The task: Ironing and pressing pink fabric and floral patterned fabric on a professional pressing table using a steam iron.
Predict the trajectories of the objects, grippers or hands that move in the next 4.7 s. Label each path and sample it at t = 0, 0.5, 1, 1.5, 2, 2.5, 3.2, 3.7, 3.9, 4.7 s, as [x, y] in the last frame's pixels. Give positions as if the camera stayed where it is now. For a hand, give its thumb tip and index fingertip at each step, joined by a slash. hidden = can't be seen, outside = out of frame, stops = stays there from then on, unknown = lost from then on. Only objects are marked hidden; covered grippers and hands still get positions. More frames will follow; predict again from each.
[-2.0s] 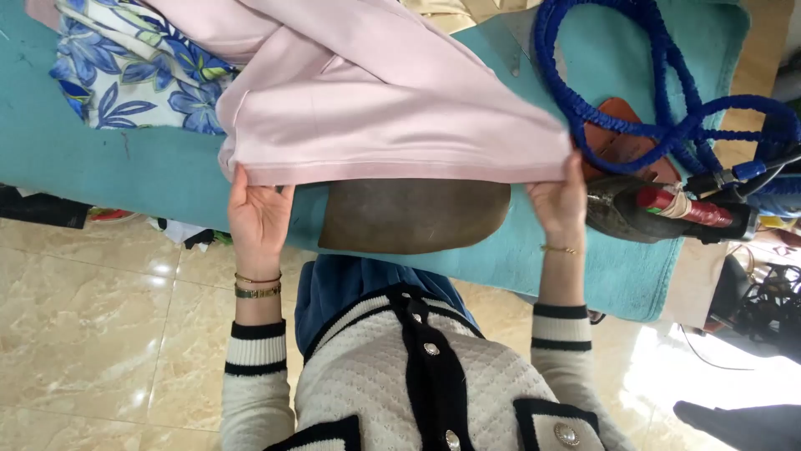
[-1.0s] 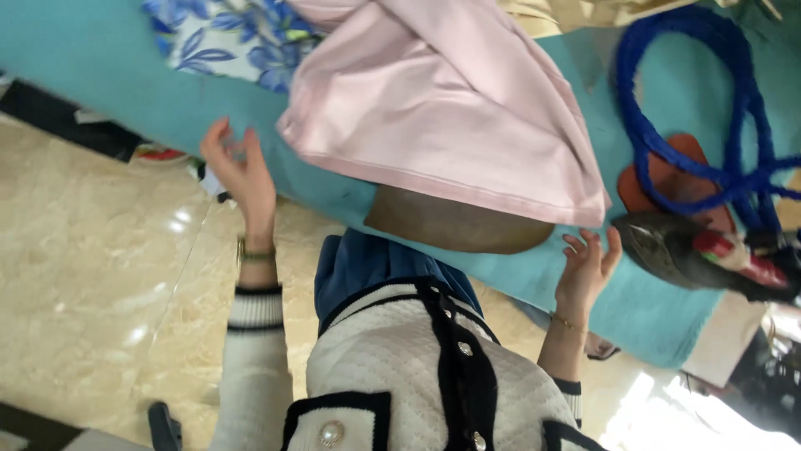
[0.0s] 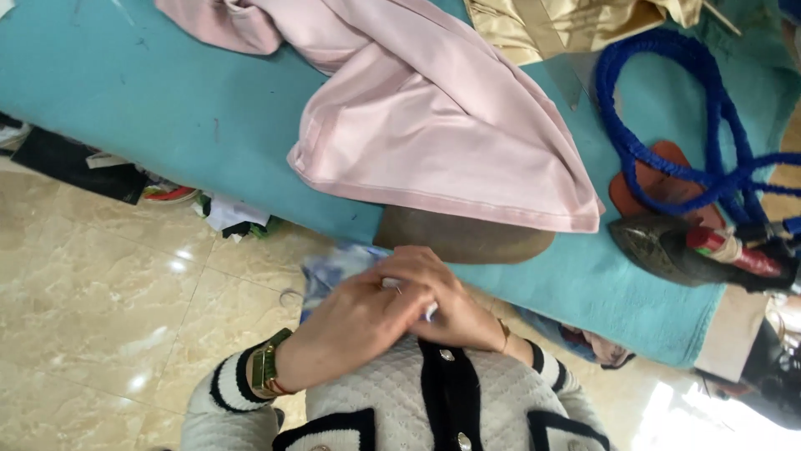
blue floral cloth: [340, 269] [465, 287] [512, 271] [476, 218] [477, 222] [449, 231] [443, 235] [452, 225] stops
steam iron with red handle: [701, 253] [701, 253] [701, 253] [701, 253] [691, 254] [495, 219] [500, 217] [526, 222] stops
left hand: [428, 303]/[417, 304] [408, 290]/[413, 282] [425, 251]/[429, 236] [389, 169]/[386, 158] [403, 209]/[407, 192] [374, 206]/[383, 186] [381, 213]/[379, 188] [381, 216]/[380, 189] [380, 216]/[381, 189] [388, 216]/[385, 187]
right hand: [389, 321]/[380, 271] [522, 301]/[512, 283] [622, 252]/[620, 257] [626, 204]/[659, 178] [693, 266]/[708, 240] [469, 231]/[478, 194] [471, 226]/[493, 200] [505, 232]/[527, 211] [506, 238]/[521, 209] [505, 230]/[527, 213]

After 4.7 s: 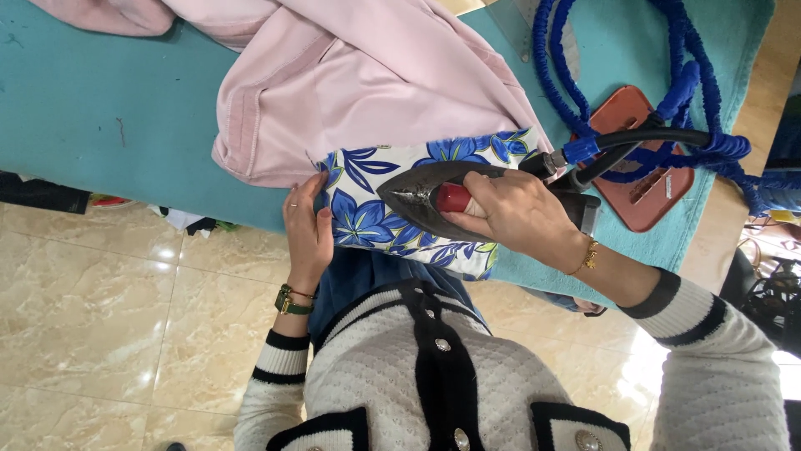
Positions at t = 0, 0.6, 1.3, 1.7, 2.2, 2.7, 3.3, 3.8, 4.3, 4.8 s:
pink garment: [363, 75] [363, 75] [363, 75] [363, 75] [363, 75] [363, 75] [386, 104] [365, 118] [358, 141] [357, 49]
blue floral cloth: [400, 213] [403, 212] [417, 201] [427, 195] [415, 199] [87, 20] [129, 43] stops
steam iron with red handle: [476, 203] [480, 204] [546, 199] [652, 208] [665, 203] [656, 216] stops
left hand: [327, 210]/[322, 178] [333, 207]/[325, 178] [332, 198]/[326, 175] [336, 198]/[327, 187] [294, 180]/[294, 181] outside [418, 253]/[440, 245] [342, 188]/[384, 173] [227, 229]/[290, 195] [209, 37]/outside
right hand: [449, 215]/[471, 193] [448, 228]/[469, 194] [521, 228]/[530, 186] [620, 205]/[638, 189] [644, 200]/[669, 180] [548, 199]/[522, 200] [579, 152]/[559, 143] [512, 170]/[451, 160] [532, 126]/[503, 121] outside

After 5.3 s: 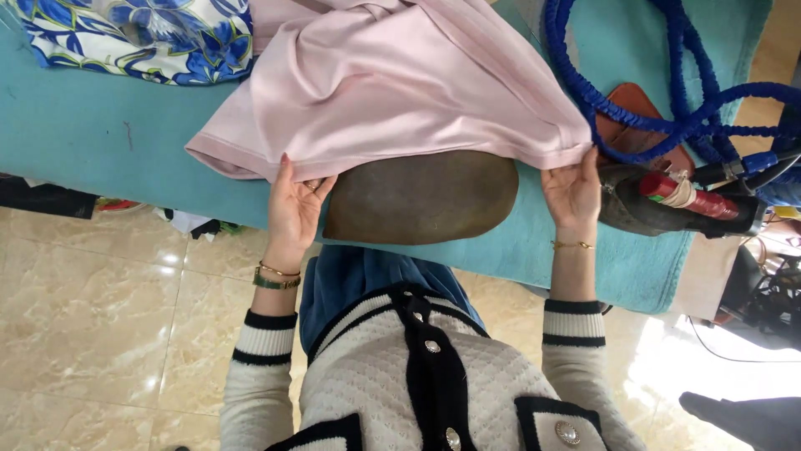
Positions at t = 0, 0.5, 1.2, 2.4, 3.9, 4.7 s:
pink garment: [400, 88] [391, 111] [370, 85] stops
blue floral cloth: [138, 40] [138, 40] [138, 40] [213, 382] [431, 186] [425, 205]
steam iron with red handle: [670, 203] [670, 203] [670, 203] [670, 203] [670, 203] [639, 204]
left hand: [282, 157]/[300, 146] [285, 193]/[295, 181] [232, 170]/[206, 157] outside [416, 214]/[414, 170] [347, 225]/[325, 189]
right hand: [599, 144]/[580, 134] [568, 175]/[561, 166] [479, 193]/[484, 162] [292, 406]/[279, 399] [427, 222]/[429, 169] [641, 209]/[655, 187]

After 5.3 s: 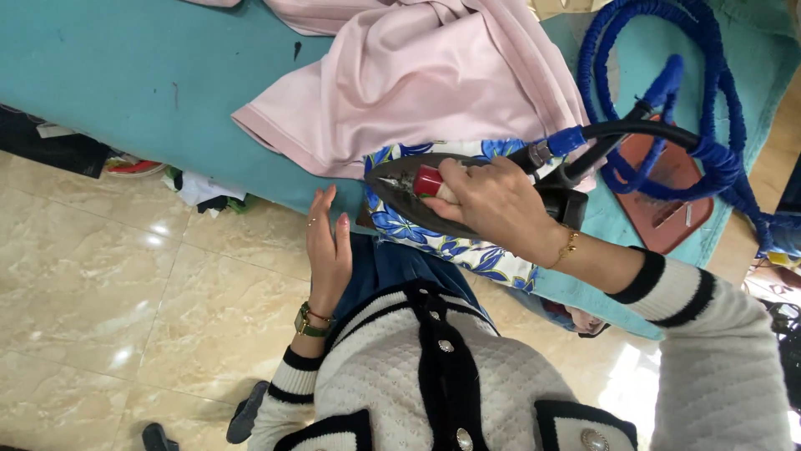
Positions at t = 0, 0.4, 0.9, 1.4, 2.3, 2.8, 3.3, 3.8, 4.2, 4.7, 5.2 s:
blue floral cloth: [444, 232] [444, 232] [454, 216] [459, 217] [472, 198] [471, 194] [472, 206] [469, 200] [488, 191] [486, 191] [413, 140]
steam iron with red handle: [463, 194] [468, 192] [520, 200] [522, 200] [527, 196] [528, 195] [532, 185] [540, 195] [645, 231] [697, 233] [699, 231]
left hand: [344, 215]/[336, 187] [368, 220]/[359, 195] [395, 215]/[389, 192] [403, 208]/[396, 181] [406, 195]/[403, 169] [410, 195]/[410, 168] [410, 207]/[406, 176] [417, 205]/[405, 175] [422, 206]/[413, 179] [403, 191]/[399, 193] unknown
right hand: [429, 202]/[450, 174] [440, 207]/[462, 175] [495, 209]/[520, 188] [499, 220]/[515, 182] [496, 219]/[521, 189] [499, 219]/[527, 191] [491, 188]/[523, 168] [510, 226]/[532, 189] [627, 240]/[634, 206] [688, 226]/[706, 211] [585, 193]/[567, 186]

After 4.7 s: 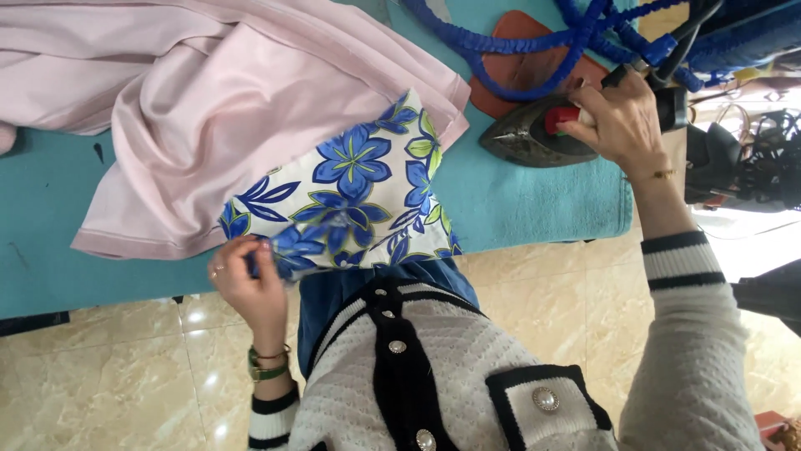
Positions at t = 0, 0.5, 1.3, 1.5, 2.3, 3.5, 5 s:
pink garment: [244, 100] [244, 100] [259, 138] [241, 135] [280, 99] [236, 126] [236, 126]
blue floral cloth: [344, 194] [240, 190] outside outside outside [4, 175] [316, 257]
right hand: [561, 126]/[579, 98] [455, 139]/[438, 139] [413, 144]/[372, 143] [403, 109]/[383, 111] [517, 13]/outside [426, 172]/[445, 144] [454, 209]/[468, 205]

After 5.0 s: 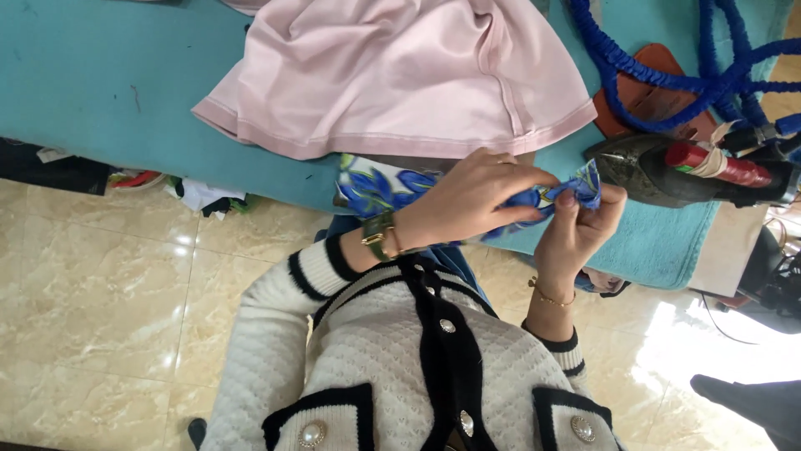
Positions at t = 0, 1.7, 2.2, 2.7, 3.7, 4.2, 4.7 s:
blue floral cloth: [438, 194] [479, 167] [485, 166] [474, 165] [444, 165] [436, 155] [447, 157]
steam iron with red handle: [682, 172] [682, 172] [682, 172] [682, 172] [499, 157] stops
left hand: [541, 218]/[555, 181] [406, 146]/[395, 126] [403, 148]/[398, 134] [466, 192]/[473, 147] [405, 195]/[376, 153] [390, 186]/[361, 147] [379, 176]/[357, 145]
right hand: [576, 197]/[583, 200] [627, 23]/outside unknown

